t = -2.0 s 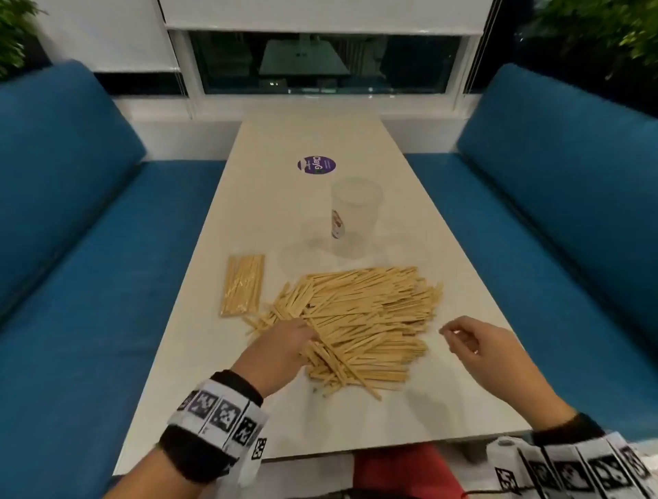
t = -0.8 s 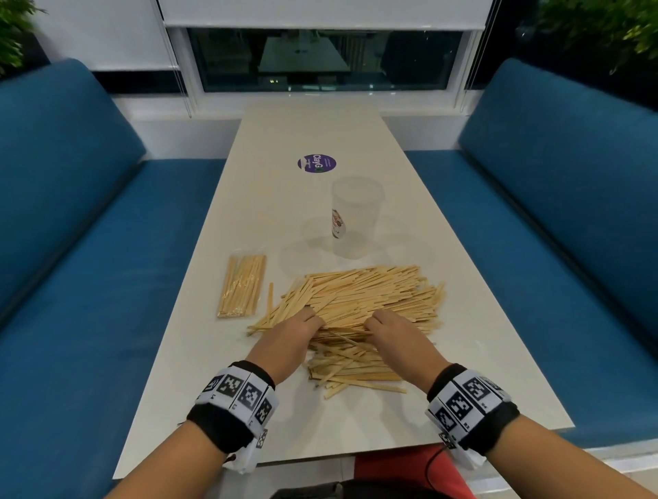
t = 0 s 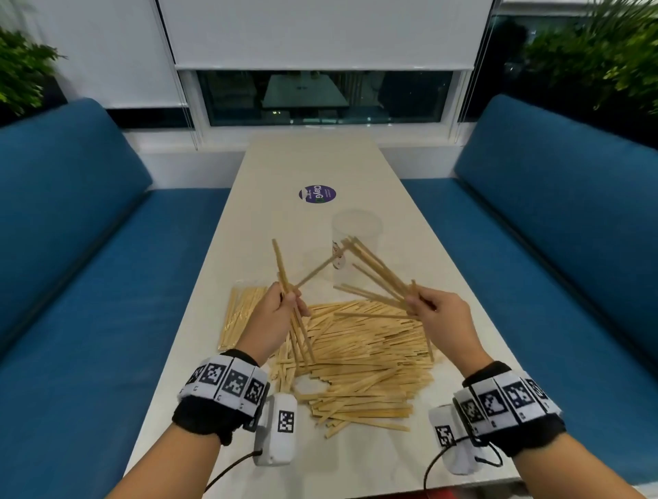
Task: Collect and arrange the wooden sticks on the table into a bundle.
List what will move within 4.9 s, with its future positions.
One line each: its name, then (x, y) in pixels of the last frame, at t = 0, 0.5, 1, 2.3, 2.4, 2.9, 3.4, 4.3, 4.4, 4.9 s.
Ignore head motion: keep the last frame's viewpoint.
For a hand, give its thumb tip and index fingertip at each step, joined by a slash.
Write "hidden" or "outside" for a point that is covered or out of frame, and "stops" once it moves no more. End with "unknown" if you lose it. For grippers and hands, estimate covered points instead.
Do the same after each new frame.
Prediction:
bundle of wooden sticks: (378, 276) (354, 289) (323, 295) (315, 297) (326, 298) (341, 301) (350, 297) (313, 256) (311, 257) (324, 267)
left hand: (289, 289)/(301, 295) (339, 294)/(353, 296) (333, 302)/(347, 301) (324, 284)/(332, 298) (339, 291)/(348, 304) (353, 301)/(353, 314) (359, 304)/(350, 317) (313, 240)/(326, 256) (309, 242)/(323, 254) (342, 260)/(337, 254)
right hand: (409, 297)/(401, 289) (374, 295)/(364, 293) (346, 315)/(338, 302) (364, 254)/(358, 248) (357, 249)/(356, 245) (370, 239)/(391, 220) (378, 232)/(376, 223) (374, 291)/(364, 305) (366, 298)/(354, 321) (348, 291)/(321, 293)

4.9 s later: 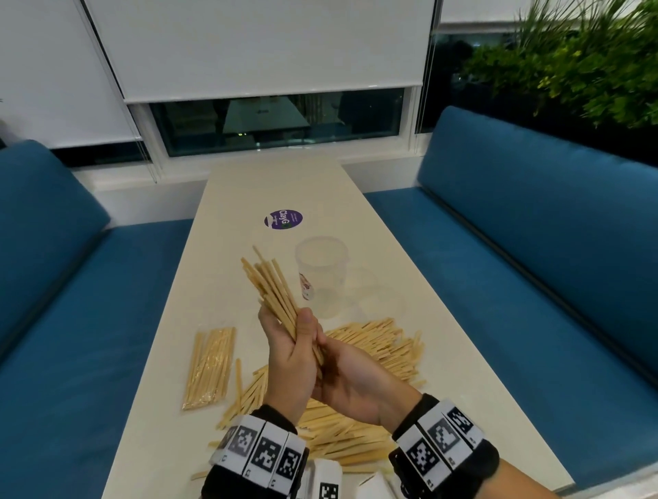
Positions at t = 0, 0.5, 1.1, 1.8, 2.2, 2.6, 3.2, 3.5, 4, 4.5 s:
bundle of wooden sticks: (286, 311) (270, 313) (266, 350) (227, 380) (229, 414) (251, 424) (282, 368) (285, 348) (264, 330) (273, 316)
left hand: (302, 305)/(297, 296) (284, 304)/(317, 299) (238, 290)/(222, 266) (230, 350)/(247, 359) (237, 376)/(251, 388) (263, 382)/(274, 394) (304, 332)/(307, 338) (302, 318)/(310, 327) (263, 309)/(277, 322) (274, 296)/(276, 292)
right hand: (315, 331)/(286, 337) (296, 358)/(296, 331) (280, 392)/(284, 400) (259, 421)/(260, 403) (323, 452)/(309, 421) (317, 409)/(319, 408) (305, 349)/(299, 359) (306, 348)/(289, 340) (303, 346)/(304, 324) (312, 326)/(300, 310)

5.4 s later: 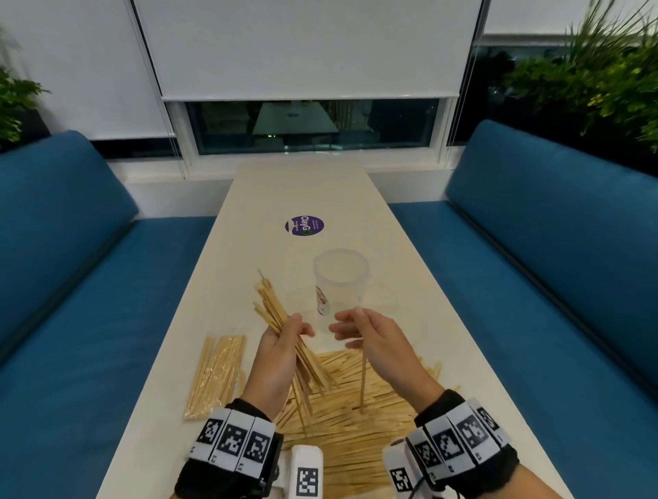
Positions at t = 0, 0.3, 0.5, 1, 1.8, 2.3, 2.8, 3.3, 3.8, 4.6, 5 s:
bundle of wooden sticks: (291, 340) (329, 347) (327, 341) (322, 303) (324, 321) (322, 322) (332, 343) (334, 361) (343, 331) (354, 323) (348, 314)
left hand: (299, 310)/(316, 328) (343, 325)/(354, 325) (342, 321)/(346, 316) (338, 284)/(343, 302) (336, 299)/(347, 321) (345, 312)/(343, 332) (351, 343)/(341, 363) (339, 333)/(350, 351) (354, 335)/(359, 344) (363, 340)/(365, 299) (341, 338)/(334, 345)
right hand: (356, 306)/(334, 317) (334, 290)/(311, 288) (346, 293)/(329, 282) (348, 332)/(326, 360) (344, 321)/(323, 323) (359, 285)/(353, 270) (327, 308)/(319, 299) (317, 320)/(305, 312) (318, 328)/(327, 310) (325, 313)/(343, 320) (345, 272)/(358, 290)

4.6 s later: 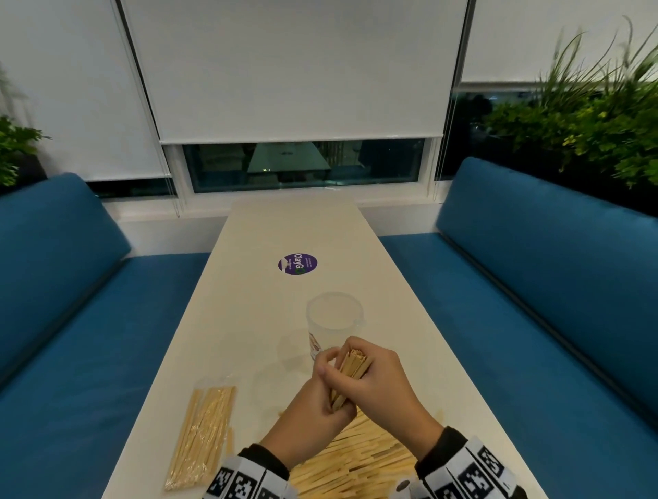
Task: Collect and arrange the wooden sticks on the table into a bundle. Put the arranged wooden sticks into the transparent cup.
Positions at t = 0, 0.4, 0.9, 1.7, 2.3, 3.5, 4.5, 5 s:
bundle of wooden sticks: (347, 379) (341, 368) (333, 357) (334, 344) (335, 336) stops
bundle of wooden sticks: hidden hidden hidden hidden hidden outside (297, 419) (350, 370)
left hand: (358, 397)/(358, 351) (335, 394)/(327, 401) (333, 394)/(322, 387) unknown
right hand: (317, 370)/(336, 377) (337, 325)/(351, 343) (327, 318)/(332, 339) unknown

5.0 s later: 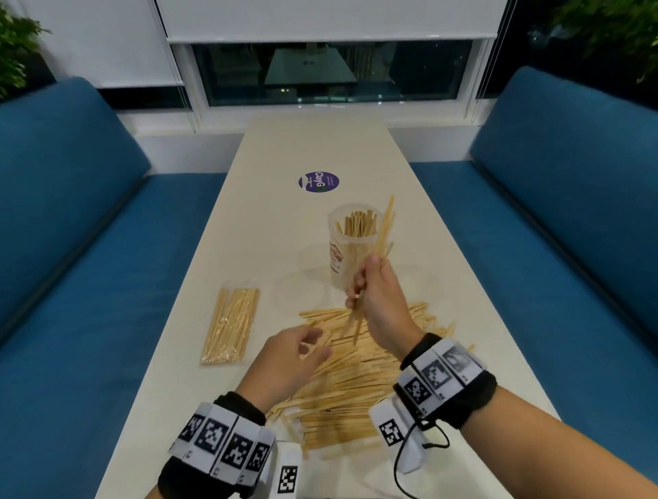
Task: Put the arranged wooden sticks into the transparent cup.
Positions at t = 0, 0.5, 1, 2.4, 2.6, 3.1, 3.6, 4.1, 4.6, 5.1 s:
bundle of wooden sticks: (372, 273) (413, 304) (397, 317) (387, 288) (392, 288) (406, 281) (427, 280) (351, 309) (351, 302) (367, 265)
left hand: (335, 341)/(327, 321) (324, 365)/(308, 348) (302, 352)/(316, 338) (371, 310)/(368, 297) (371, 306)/(366, 294) (372, 318)/(384, 288) (334, 340)/(374, 292) (312, 266)/(316, 238) (312, 266)/(307, 236) (324, 321)/(357, 327)
right hand: (372, 254)/(359, 270) (409, 288)/(397, 304) (384, 310)/(382, 321) (376, 273)/(356, 292) (387, 273)/(373, 291) (402, 266)/(389, 276) (432, 256)/(423, 263) (315, 300)/(322, 300) (322, 287)/(329, 313) (354, 260)/(339, 284)

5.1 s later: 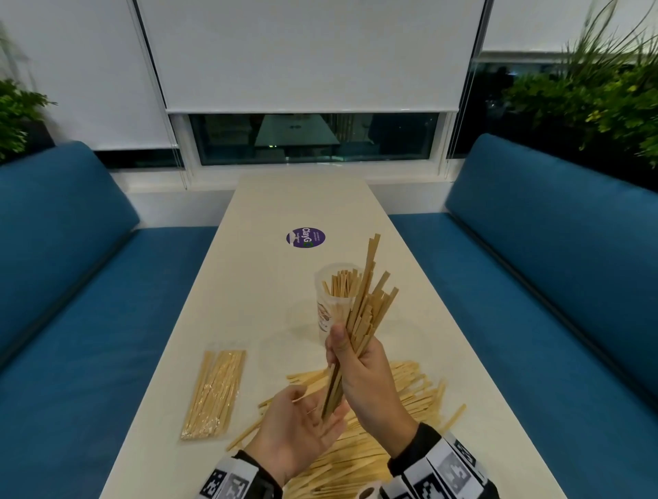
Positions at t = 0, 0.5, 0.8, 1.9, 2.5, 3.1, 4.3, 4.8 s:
bundle of wooden sticks: (354, 334) (337, 360) (336, 357) hidden (350, 355) (338, 364) (329, 248) hidden
left hand: (312, 387)/(346, 394) (319, 372)/(348, 370) (320, 367)/(342, 352) (363, 347)/(369, 318) (348, 387)/(352, 366) (308, 345)/(340, 349) (344, 220)/(331, 242) unknown
right hand: (341, 333)/(327, 353) (294, 359)/(309, 356) (292, 364)/(305, 354) (304, 368)/(308, 391) (316, 340)/(331, 369) (298, 354)/(304, 376) (373, 361)/(379, 353) unknown

